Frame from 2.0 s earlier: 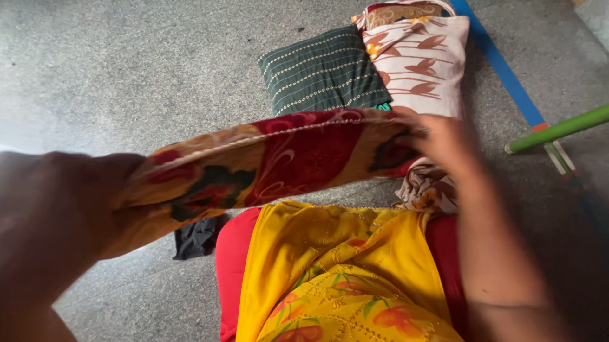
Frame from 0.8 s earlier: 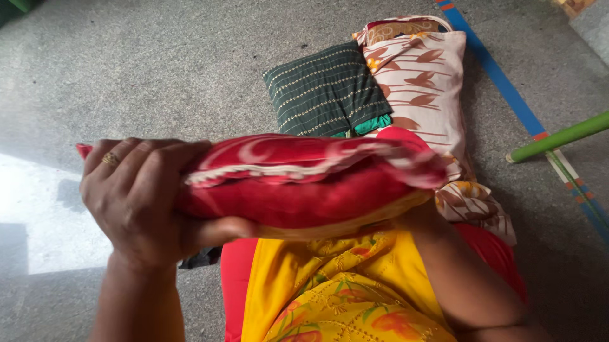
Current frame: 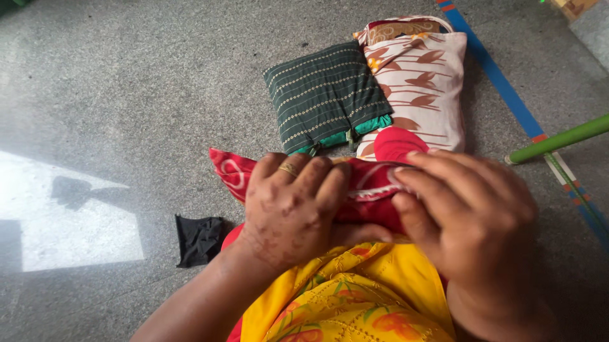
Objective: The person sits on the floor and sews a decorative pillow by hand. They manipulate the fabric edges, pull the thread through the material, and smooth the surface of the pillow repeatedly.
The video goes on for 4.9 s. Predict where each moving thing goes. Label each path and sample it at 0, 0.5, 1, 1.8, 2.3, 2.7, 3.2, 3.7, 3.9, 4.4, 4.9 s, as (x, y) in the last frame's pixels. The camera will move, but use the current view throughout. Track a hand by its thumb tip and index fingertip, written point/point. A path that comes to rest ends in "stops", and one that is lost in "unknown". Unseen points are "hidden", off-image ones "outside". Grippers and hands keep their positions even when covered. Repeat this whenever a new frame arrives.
red and tan floral pillow: (360, 195) (352, 212) (350, 212) (344, 215) (346, 212) (341, 216) (360, 207) (351, 227) (333, 245) (337, 218) (331, 237)
left hand: (387, 240)/(341, 175) (371, 233)/(344, 195) (370, 232)/(331, 204) (279, 178)/(253, 193) (260, 209)/(226, 165) (255, 214)/(257, 197) (234, 220)/(241, 193) (256, 247)/(271, 203) (264, 239)/(269, 207) (278, 237)/(275, 220) (280, 246)/(287, 224)
right hand: (394, 197)/(406, 169) (360, 194)/(383, 192) (362, 196)/(384, 197) (425, 176)/(438, 186) (440, 200)/(462, 152) (410, 247)/(410, 194) (462, 200)/(469, 163) (407, 216)/(411, 194) (380, 243)/(379, 222) (391, 218)/(393, 200) (372, 244)/(361, 229)

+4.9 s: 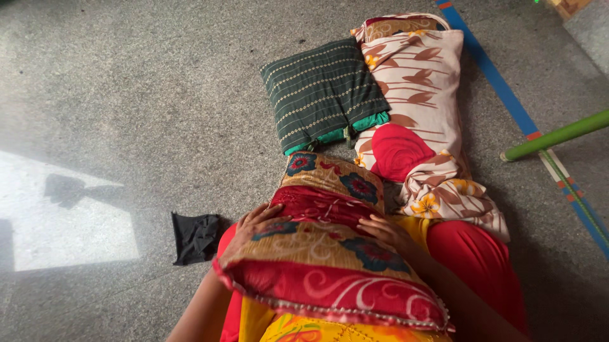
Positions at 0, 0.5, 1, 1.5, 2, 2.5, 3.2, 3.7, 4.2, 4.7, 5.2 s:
red and tan floral pillow: (328, 233) (333, 226) (304, 171) (298, 242) (309, 238) (336, 209) (330, 190) (329, 187) (329, 179) stops
left hand: (278, 241)/(286, 219) (263, 197)/(260, 184) (346, 87)/(285, 76) (340, 194)/(333, 181) (357, 200)/(347, 196) (337, 237)/(335, 191) (324, 199)/(318, 168) (309, 185)/(313, 180) (293, 196)/(273, 160) (282, 179)/(257, 169) (273, 185)/(256, 158)
right hand: (369, 239)/(358, 225) (361, 219)/(352, 202) (345, 258)/(342, 240) (342, 247)/(330, 246) (354, 238)/(344, 235) (369, 213)/(349, 220) (338, 206)/(334, 167) (339, 190)/(335, 174) (369, 189)/(389, 157) (382, 177)/(410, 168) (381, 182)/(406, 165)

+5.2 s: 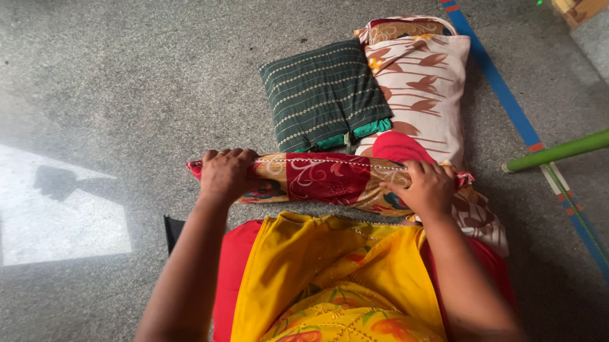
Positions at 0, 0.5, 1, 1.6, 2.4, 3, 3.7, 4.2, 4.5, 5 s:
red and tan floral pillow: (328, 180) (329, 179) (329, 175) (327, 179) (332, 184) (334, 192) (327, 187) (327, 185) (324, 184) (326, 180)
left hand: (272, 188)/(254, 160) (245, 194)/(241, 160) (245, 180)/(235, 165) (301, 194)/(290, 168) (325, 197)/(314, 175) (338, 203)/(328, 173) (306, 197)/(286, 175) (267, 204)/(251, 174) (259, 210)/(242, 176) (274, 203)/(262, 173)
right hand: (382, 186)/(409, 168) (413, 197)/(432, 163) (410, 185)/(435, 164) (361, 186)/(381, 171) (345, 185)/(355, 170) (350, 178)/(334, 157) (371, 194)/(385, 163) (406, 192)/(418, 164) (416, 195)/(430, 168) (394, 196)/(407, 162)

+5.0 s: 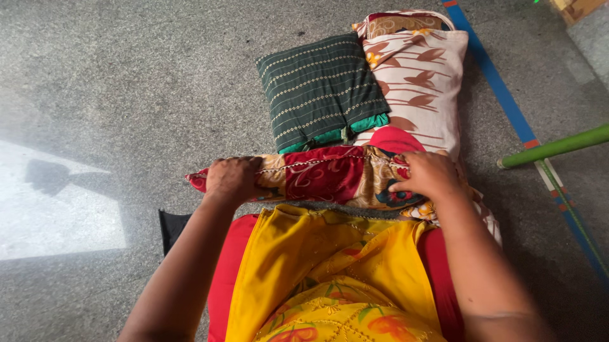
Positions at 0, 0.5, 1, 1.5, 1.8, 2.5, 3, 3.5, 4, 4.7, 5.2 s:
red and tan floral pillow: (324, 175) (323, 176) (325, 186) (325, 182) (324, 180) (323, 177) (322, 174) (321, 181) (318, 189) (317, 192) (317, 195)
left hand: (271, 197)/(259, 166) (299, 196)/(284, 170) (327, 202)/(316, 171) (308, 191)/(286, 169) (289, 192)/(267, 167) (264, 194)/(237, 166) (254, 192)/(227, 166) (279, 206)/(264, 164) (308, 219)/(302, 169) (294, 219)/(287, 176) (281, 212)/(272, 178)
right hand: (391, 191)/(405, 157) (355, 189)/(372, 158) (340, 179)/(324, 157) (351, 189)/(358, 157) (376, 190)/(384, 157) (398, 187)/(410, 156) (402, 183)/(420, 153) (359, 194)/(372, 161) (334, 207)/(330, 166) (364, 213)/(353, 178) (383, 199)/(382, 184)

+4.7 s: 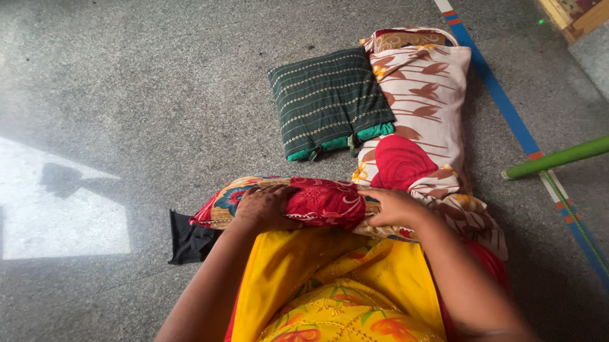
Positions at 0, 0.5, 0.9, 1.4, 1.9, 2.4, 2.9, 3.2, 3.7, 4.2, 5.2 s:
red and tan floral pillow: (324, 202) (324, 206) (322, 213) (319, 215) stops
left hand: (301, 228)/(295, 186) (288, 220)/(280, 187) (346, 203)/(337, 189) (316, 200)/(310, 188) (251, 185)/(247, 178) (310, 199)/(303, 181) (316, 203)/(312, 187) (279, 189)/(279, 179) (270, 176)/(263, 159) (311, 195)/(307, 177) (315, 203)/(309, 188)
right hand: (369, 225)/(358, 190) (388, 213)/(387, 198) (341, 203)/(339, 195) (343, 213)/(345, 199) (343, 212)/(345, 197) (335, 211)/(339, 199) (346, 209)/(353, 196) (374, 204)/(383, 194) (369, 207)/(377, 200) (335, 194)/(335, 182) (324, 219)/(326, 196)

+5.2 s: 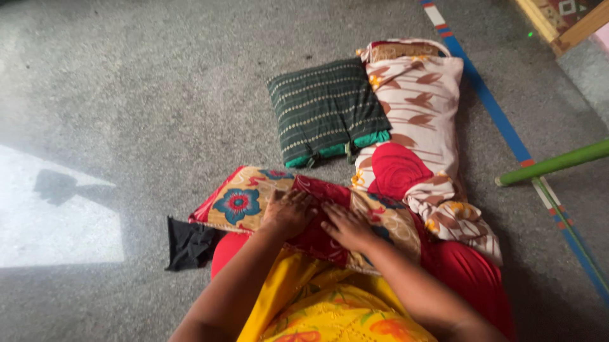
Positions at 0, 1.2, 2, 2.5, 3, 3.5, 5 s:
left hand: (314, 209)/(308, 194) (282, 195)/(274, 182) (306, 203)/(302, 189) (283, 192)/(283, 183) (285, 192)/(284, 182) (296, 195)/(289, 181) (322, 212)/(301, 184)
right hand: (323, 224)/(325, 202) (335, 210)/(345, 197) (348, 206)/(348, 208) (349, 203)/(352, 205) (346, 205)/(351, 208) stops

